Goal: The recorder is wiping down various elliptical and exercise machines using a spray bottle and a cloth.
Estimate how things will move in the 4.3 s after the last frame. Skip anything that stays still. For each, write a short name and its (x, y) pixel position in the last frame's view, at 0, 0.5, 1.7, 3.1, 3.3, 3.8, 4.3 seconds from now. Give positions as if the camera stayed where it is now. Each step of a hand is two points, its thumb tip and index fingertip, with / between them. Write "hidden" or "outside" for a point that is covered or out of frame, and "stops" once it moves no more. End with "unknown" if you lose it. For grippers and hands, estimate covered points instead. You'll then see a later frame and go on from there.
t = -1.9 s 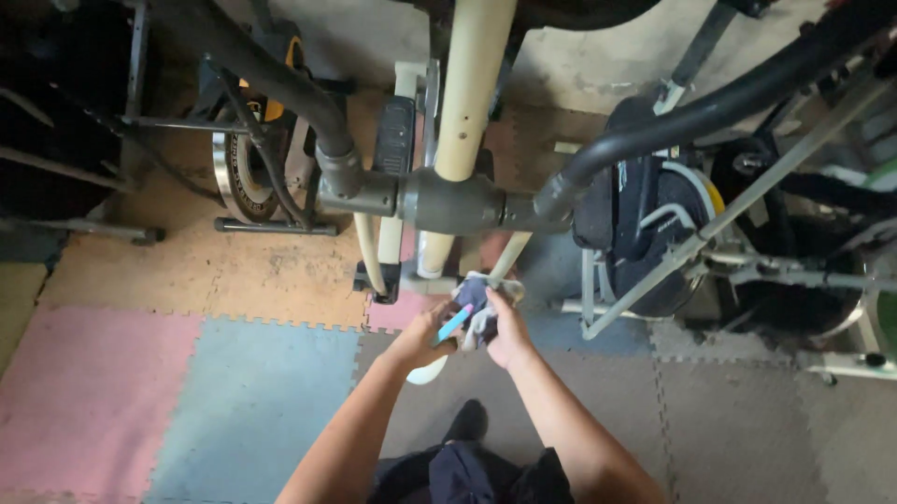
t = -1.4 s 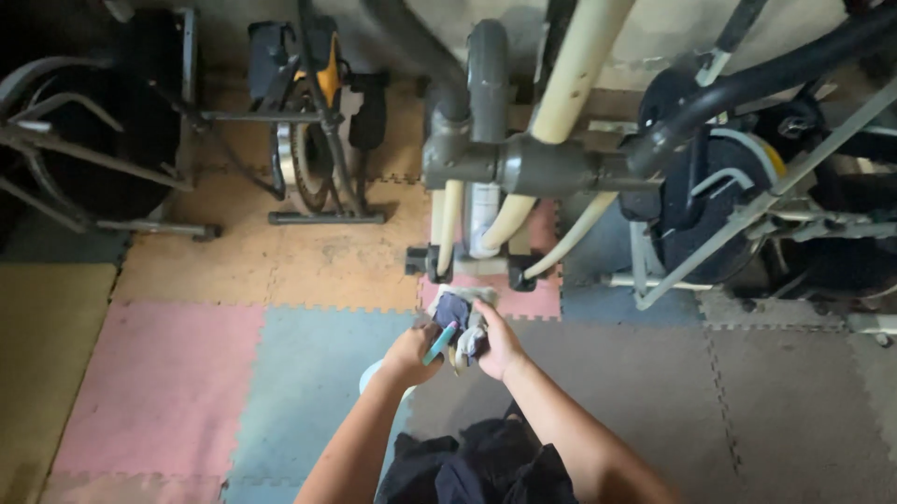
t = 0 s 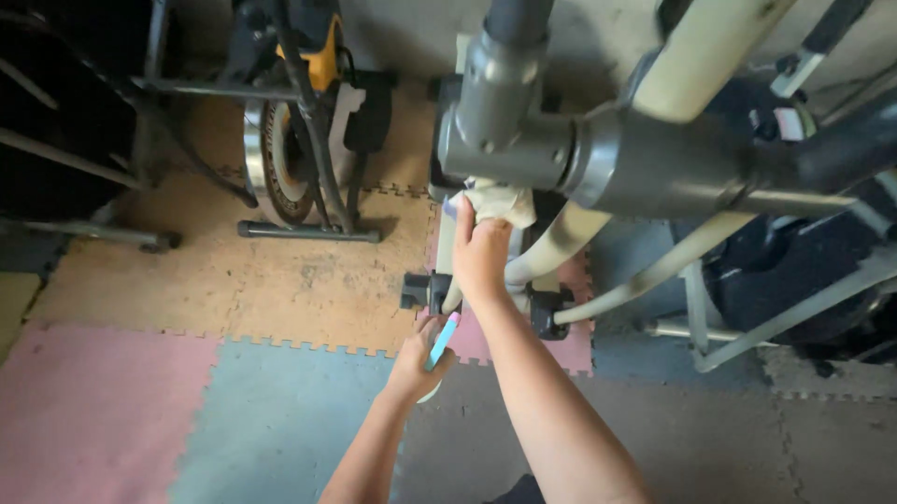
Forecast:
white spray bottle with blue and pink trigger head: (435, 361) (421, 342) (439, 317) (446, 307) (447, 305) (421, 345) (393, 352)
white and purple cleaning cloth: (495, 206) (476, 237) (465, 276) hidden (458, 270) (444, 331) (461, 246)
left hand: (449, 353)/(448, 320) (427, 330)/(428, 303) (450, 316)/(463, 300) (453, 304)/(463, 286) (453, 302)/(464, 285) (427, 336)/(428, 316) (400, 345)/(399, 323)
right hand: (461, 202)/(470, 200) (444, 241)/(449, 236) (449, 295)/(447, 274) (442, 286)/(438, 277) (447, 284)/(446, 282) (446, 325)/(436, 313) (443, 281)/(447, 269)

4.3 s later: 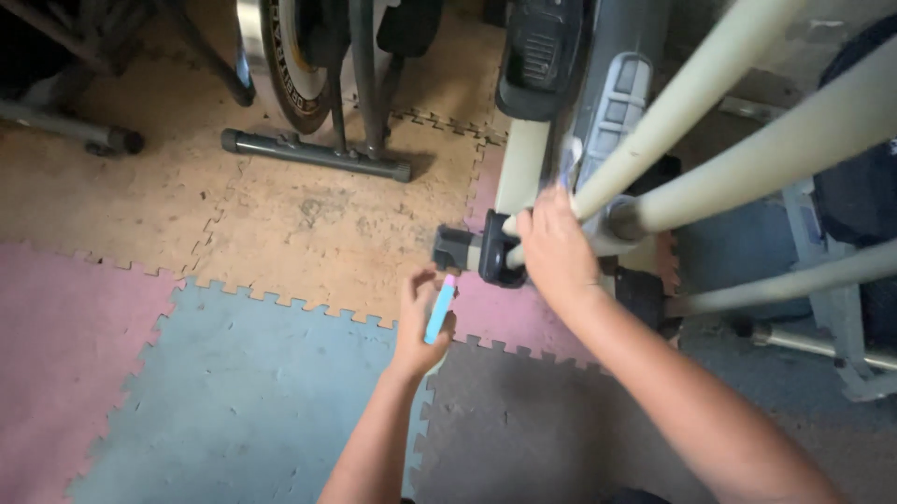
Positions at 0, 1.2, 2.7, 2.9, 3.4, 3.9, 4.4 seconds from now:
white spray bottle with blue and pink trigger head: (436, 329) (448, 356) (612, 348) (608, 349) (653, 362) (632, 352) (600, 351)
white and purple cleaning cloth: (568, 175) (493, 309) (704, 298) (624, 339) outside outside (679, 305)
left hand: (446, 319)/(450, 287) (467, 346)/(471, 318) (640, 334)/(660, 311) (634, 337)/(652, 312) (682, 345)/(699, 329) (657, 337)/(674, 317) (619, 341)/(637, 322)
right hand: (529, 228)/(537, 211) (507, 291)/(500, 290) (681, 316)/(684, 294) (635, 353)/(636, 337) outside (867, 240)/outside (663, 299)/(704, 298)

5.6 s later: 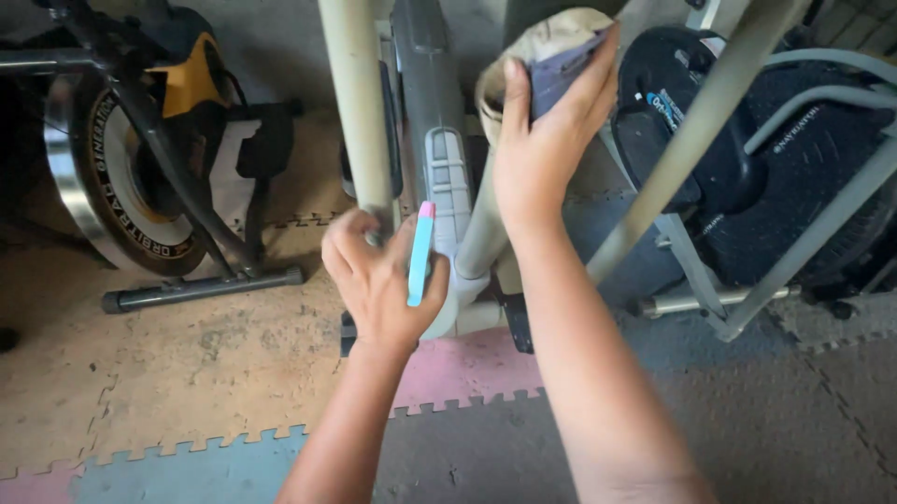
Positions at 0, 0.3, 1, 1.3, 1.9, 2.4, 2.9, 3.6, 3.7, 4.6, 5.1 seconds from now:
white spray bottle with blue and pink trigger head: (426, 283) (424, 276) (419, 271) (415, 268) (411, 285) (418, 279) (435, 292) (382, 347) (383, 365) hidden hidden
white and purple cleaning cloth: (544, 70) (522, 149) (480, 272) (469, 280) (521, 89) (475, 245) (483, 277) (483, 307) (487, 290) hidden hidden
left hand: (435, 257)/(415, 221) (429, 250)/(429, 227) (427, 250)/(427, 219) (423, 245)/(420, 212) (422, 260)/(428, 239) (429, 254)/(443, 218) (444, 265)/(447, 240) (409, 300)/(406, 248) (417, 314)/(414, 242) unknown
right hand: (512, 68)/(607, 36) (484, 148)/(578, 119) (460, 274)/(501, 254) (472, 293)/(473, 269) (472, 150)/(481, 82) (429, 242)/(426, 235) (466, 323)/(450, 304) (518, 259)/(483, 270) (527, 231)/(492, 241) unknown

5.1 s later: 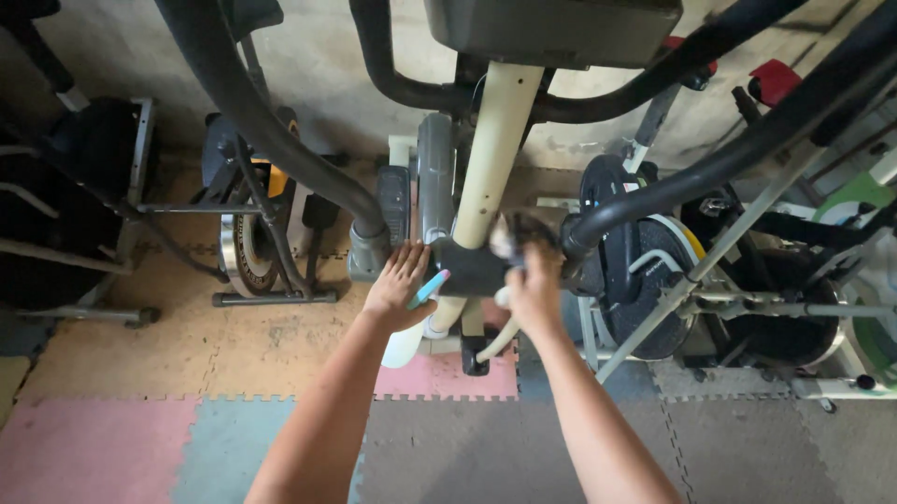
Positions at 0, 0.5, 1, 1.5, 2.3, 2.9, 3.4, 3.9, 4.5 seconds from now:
white spray bottle with blue and pink trigger head: (412, 322) (411, 318) (399, 319) (396, 306) (397, 317) (423, 319) stops
white and purple cleaning cloth: (520, 241) (497, 258) (512, 255) (470, 269) (479, 304) (483, 321) (516, 249) (512, 267) (509, 255)
left hand: (433, 305)/(424, 247) (432, 304)/(428, 249) (421, 306)/(413, 245) (410, 307)/(412, 248) (424, 315)/(414, 252) (444, 308)/(426, 245) stops
right hand: (519, 265)/(525, 243) (497, 241)/(497, 242) (486, 238)/(491, 244) (446, 288)/(459, 270) (515, 291)/(500, 284) (497, 284)/(484, 283) (527, 287)/(520, 240) (498, 247)/(501, 229) (519, 262)/(521, 247)

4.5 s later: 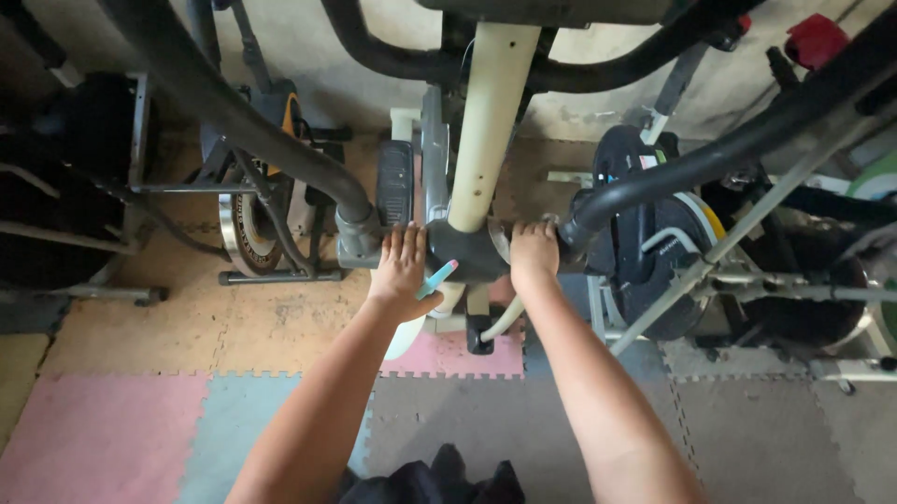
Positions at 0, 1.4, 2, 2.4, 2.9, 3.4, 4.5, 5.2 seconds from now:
white spray bottle with blue and pink trigger head: (416, 312) (318, 311) (333, 304) (331, 294) (290, 296) (301, 303) (322, 276) (294, 290)
white and purple cleaning cloth: (510, 239) (414, 209) (399, 214) (398, 207) (373, 228) (216, 140) (284, 126) (263, 156)
left hand: (439, 294)/(417, 228) (340, 289)/(336, 272) (353, 294)/(336, 275) (350, 286)/(331, 257) (317, 278)/(321, 243) (342, 261)/(341, 209) (347, 244)/(350, 218) (346, 250)/(349, 202)
right hand: (521, 247)/(523, 231) (402, 271)/(387, 212) (396, 273)/(383, 237) (392, 259)/(370, 219) (382, 257)/(380, 233) (236, 172)/(247, 129) (258, 155)/(294, 126) (259, 169)/(290, 135)

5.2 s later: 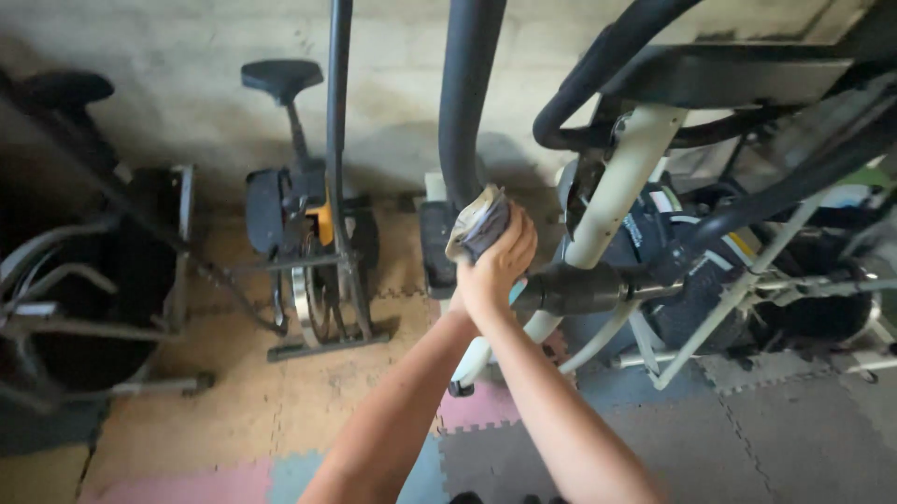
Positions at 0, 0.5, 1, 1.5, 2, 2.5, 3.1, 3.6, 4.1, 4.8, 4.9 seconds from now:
white spray bottle with blue and pink trigger head: (478, 350) (453, 310) (439, 249) (441, 245) (451, 247) (446, 247) (444, 262) (477, 343) (494, 392) (498, 405) (492, 409)
white and purple cleaning cloth: (476, 225) (475, 134) outside (473, 87) (489, 70) outside outside (463, 72) (502, 212) (522, 274) (518, 293)
left hand: (523, 304)/(520, 259) (481, 280)/(490, 230) (461, 225)/(476, 211) (473, 230)/(487, 207) (477, 227)/(490, 206) (468, 225)/(483, 207) (458, 239)/(470, 218) (500, 313)/(480, 248) (505, 352)/(506, 340) (516, 370)/(510, 350) (508, 373)/(501, 357)
right hand: (464, 238)/(513, 203) (424, 137)/(501, 107) outside (440, 82)/(504, 61) (443, 65)/(506, 48) outside outside (425, 76)/(487, 35) (495, 221)/(518, 192) (512, 284)/(546, 247) (503, 308)/(532, 272)

